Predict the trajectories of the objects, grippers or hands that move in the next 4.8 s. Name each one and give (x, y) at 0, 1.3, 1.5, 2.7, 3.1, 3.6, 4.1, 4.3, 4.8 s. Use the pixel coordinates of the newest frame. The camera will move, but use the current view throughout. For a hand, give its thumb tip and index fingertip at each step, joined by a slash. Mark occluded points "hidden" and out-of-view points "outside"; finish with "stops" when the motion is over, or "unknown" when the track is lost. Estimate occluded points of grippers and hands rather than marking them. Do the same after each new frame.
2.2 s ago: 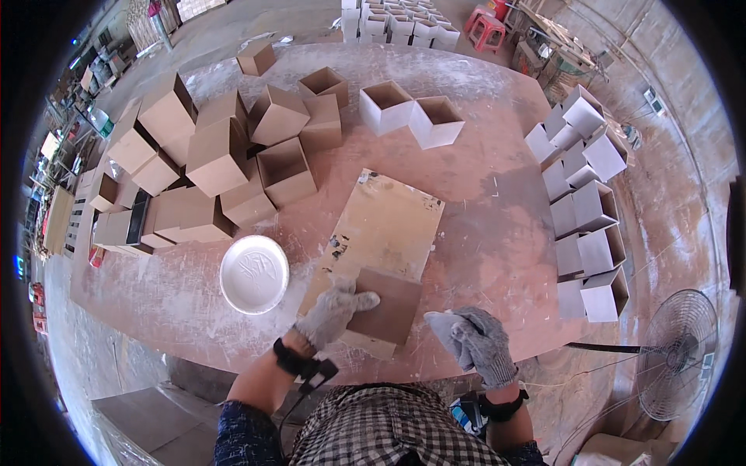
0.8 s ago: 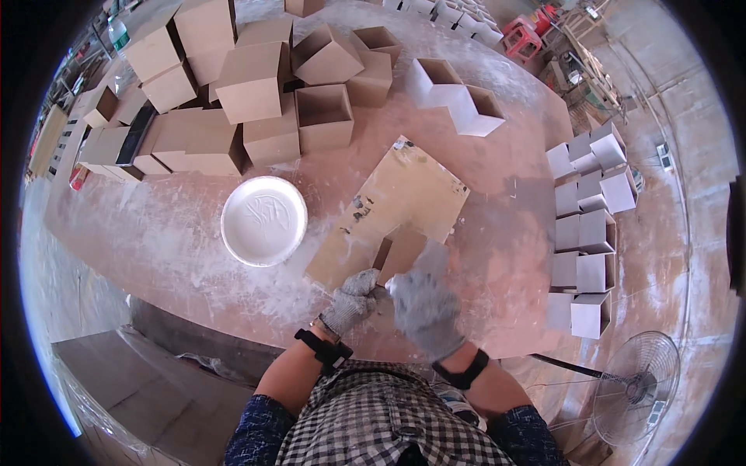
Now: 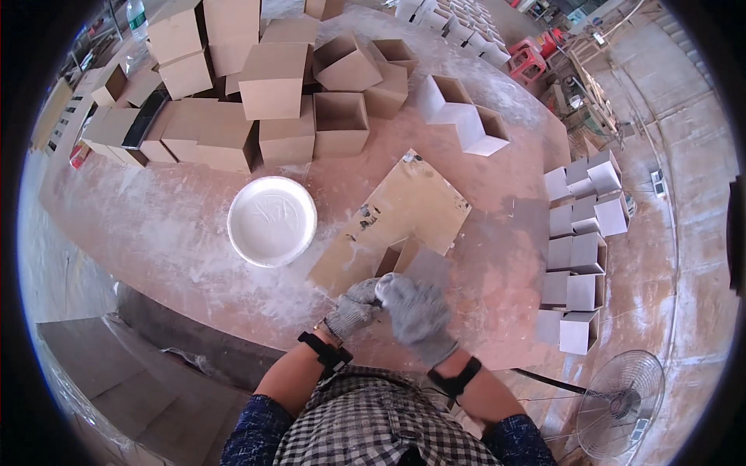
flat putty scraper: (384, 285) (401, 269) (394, 276) (397, 302) (429, 289) (426, 312) (439, 248) (408, 299) (404, 299)
right hand: (395, 292)/(391, 280) (410, 254)/(418, 243) (401, 288)/(401, 263) (404, 314)/(396, 297) (434, 302)/(433, 287) (432, 322)/(432, 305) (447, 265)/(447, 248) (424, 314)/(420, 301) (420, 312)/(416, 298)

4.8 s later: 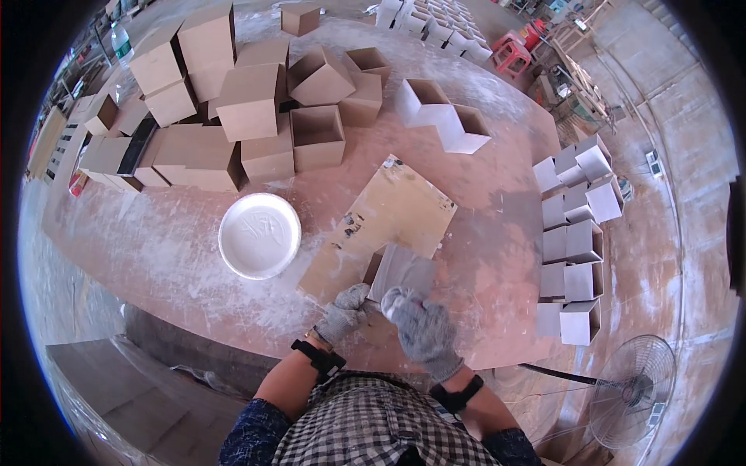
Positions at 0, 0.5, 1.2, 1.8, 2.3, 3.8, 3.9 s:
open-top wooden cube box: (400, 271) (400, 271) (393, 279) (400, 281) (419, 282) (396, 276) (395, 276)
flat putty scraper: (389, 302) (379, 298) (394, 236) (383, 223) (432, 260) (474, 309) (472, 307)
left hand: (365, 311)/(373, 298) (368, 312)/(379, 298) (373, 310)/(383, 297) (386, 306)/(382, 297) (419, 316)/(418, 305) (366, 306)/(362, 295) (363, 307)/(359, 296)
right hand: (407, 313)/(401, 300) (401, 308)/(390, 296) (395, 260)/(387, 239) (392, 234)/(385, 224) (444, 273)/(434, 263) (482, 322)/(492, 307) (479, 321)/(489, 306)

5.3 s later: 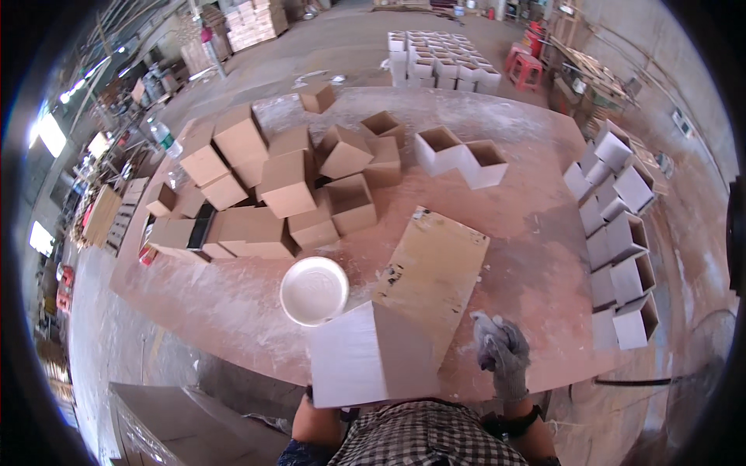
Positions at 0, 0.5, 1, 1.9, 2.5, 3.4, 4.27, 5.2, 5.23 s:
open-top wooden cube box: (373, 355) (395, 356) (408, 324) (424, 315) (429, 316) (431, 315) stops
flat putty scraper: (480, 330) (471, 317) (483, 318) (442, 320) (444, 328) (439, 284) (435, 277) (432, 267) (442, 266)
left hand: (334, 343)/(341, 342) (354, 341)/(357, 342) (388, 308)/(394, 312) (421, 342)/(417, 311) (424, 345)/(420, 316) (427, 345)/(427, 329) (433, 345)/(434, 334) (422, 344)/(426, 332) (421, 344)/(426, 332)
right hand: (491, 339)/(496, 322) (489, 323)/(486, 306) (495, 327)/(495, 312) (445, 304)/(449, 302) (451, 298)/(458, 294) (441, 296)/(443, 289) (438, 281)/(441, 276) (432, 272)/(436, 268) (442, 269)/(445, 266)

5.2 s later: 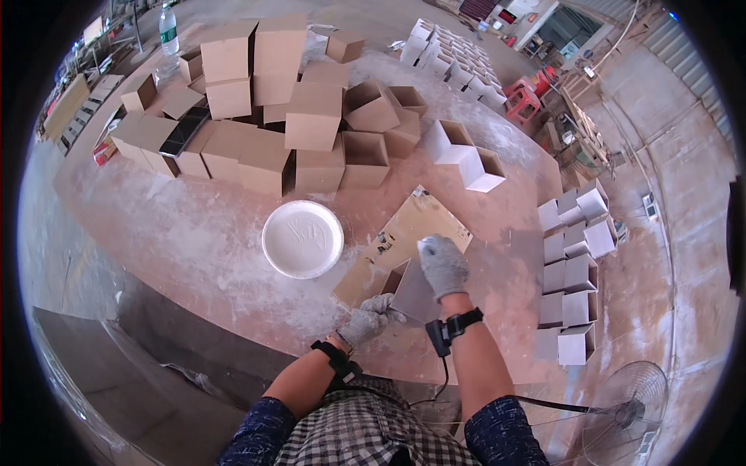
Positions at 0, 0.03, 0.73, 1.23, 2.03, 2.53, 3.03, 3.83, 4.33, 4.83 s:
open-top wooden cube box: (411, 291) (414, 292) (411, 290) (407, 289) (409, 292) (407, 292) (402, 289) (410, 291) (434, 285) (468, 310)
flat putty scraper: (423, 246) (432, 248) (421, 336) (415, 314) (443, 282) (427, 271) (412, 251) (457, 336) (481, 313) hidden
left hand: (395, 319)/(403, 308) (394, 319)/(403, 308) (390, 320)/(398, 306) (386, 318)/(393, 307) (387, 320)/(399, 310) (394, 318)/(398, 312) (388, 319)/(396, 310) (411, 261)/(406, 258) (407, 282)/(398, 276) (440, 364)/(452, 339)
right hand: (423, 251)/(426, 248) (432, 250)/(433, 249) (425, 341)/(428, 332) (418, 319)/(421, 309) (443, 290)/(446, 287) (426, 282)/(427, 274) (413, 261)/(417, 254) (468, 335)/(469, 333) (493, 316)/(495, 309) (484, 305)/(482, 296)

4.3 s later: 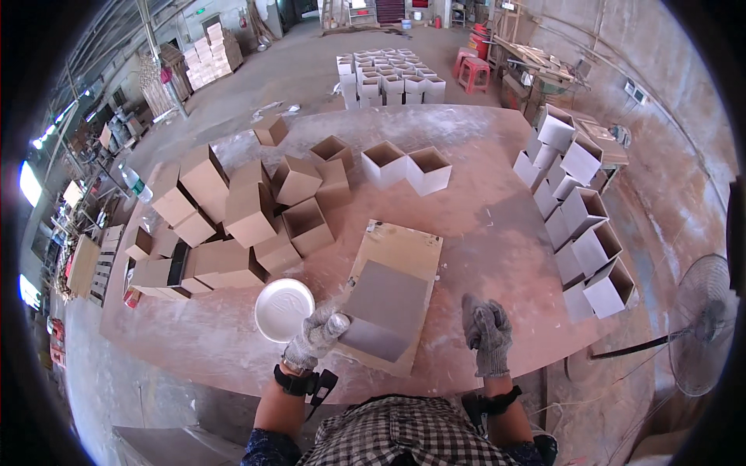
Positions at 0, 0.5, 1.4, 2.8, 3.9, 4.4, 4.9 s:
open-top wooden cube box: (382, 310) (408, 325) (412, 322) (395, 329) (399, 331) (401, 328) (392, 327)
flat putty scraper: (470, 312) hidden hidden (435, 300) (422, 300) (395, 289) (399, 334)
left hand: (345, 318)/(351, 313) (393, 383)/(400, 356) (377, 350)/(404, 343) (394, 367)/(399, 341) (404, 357)/(406, 341) (409, 358)/(411, 341) (401, 359)/(401, 346)
right hand: (483, 310)/(485, 301) (457, 306)/(453, 297) (449, 318)/(462, 292) (443, 299)/(443, 290) (430, 306)/(429, 296) (401, 295)/(401, 294) (412, 337)/(409, 327)

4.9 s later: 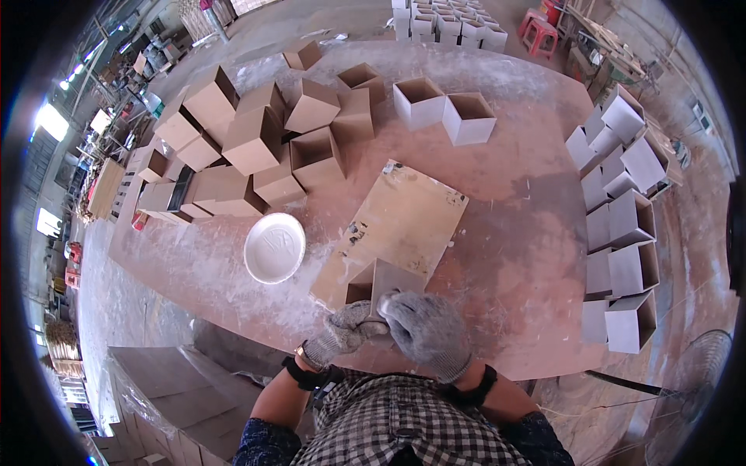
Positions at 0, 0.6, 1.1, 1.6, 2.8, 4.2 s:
flat putty scraper: (385, 305) (375, 297) (448, 259) (422, 265) (371, 306) (401, 240)
left hand: (384, 330)/(389, 315) (382, 337)/(389, 321) (373, 340)/(379, 320) (374, 335)/(377, 318) (364, 316)/(368, 315) (354, 306)/(357, 305)
right hand: (398, 312)/(397, 300) (387, 306)/(384, 296) (446, 261)/(445, 259) (418, 270)/(423, 269) (382, 313)/(379, 305) (407, 247)/(407, 240)

